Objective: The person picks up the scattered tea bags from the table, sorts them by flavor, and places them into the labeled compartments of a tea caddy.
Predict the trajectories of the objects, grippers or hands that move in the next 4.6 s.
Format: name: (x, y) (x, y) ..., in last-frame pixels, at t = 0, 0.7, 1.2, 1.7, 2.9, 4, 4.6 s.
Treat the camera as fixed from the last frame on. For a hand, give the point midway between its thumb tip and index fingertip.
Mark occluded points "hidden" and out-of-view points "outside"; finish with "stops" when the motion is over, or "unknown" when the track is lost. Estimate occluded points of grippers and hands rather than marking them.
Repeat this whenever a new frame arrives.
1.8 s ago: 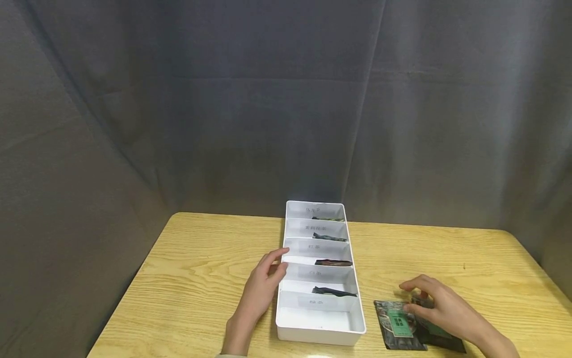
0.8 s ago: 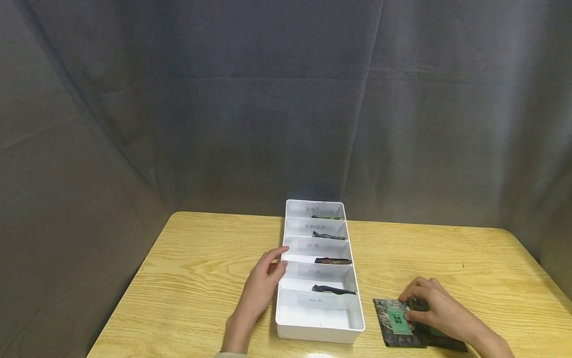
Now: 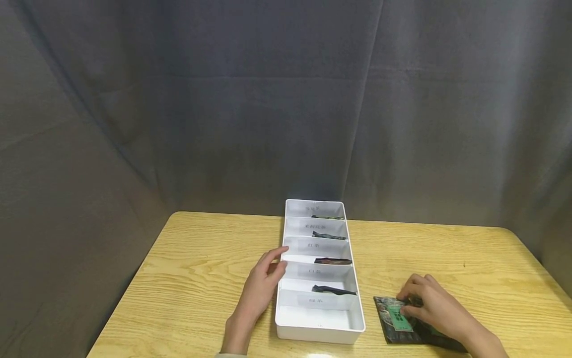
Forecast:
dark tea bag with green label: (399, 319) (397, 304) (396, 292) (395, 289) (354, 300) (336, 319) (336, 325)
right hand: (392, 302) (395, 282) (401, 276) (401, 273) (367, 284) (345, 307) (342, 319)

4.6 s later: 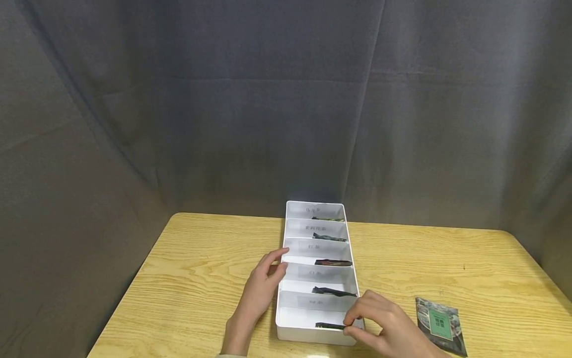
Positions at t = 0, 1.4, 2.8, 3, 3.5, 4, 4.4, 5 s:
dark tea bag with green label: (440, 325) (440, 325) (439, 326) (440, 322) (423, 298) (392, 283) (367, 281) (338, 293)
right hand: (342, 320) (419, 284) (440, 299) (442, 296) (431, 279) (406, 268) (380, 265) (350, 275)

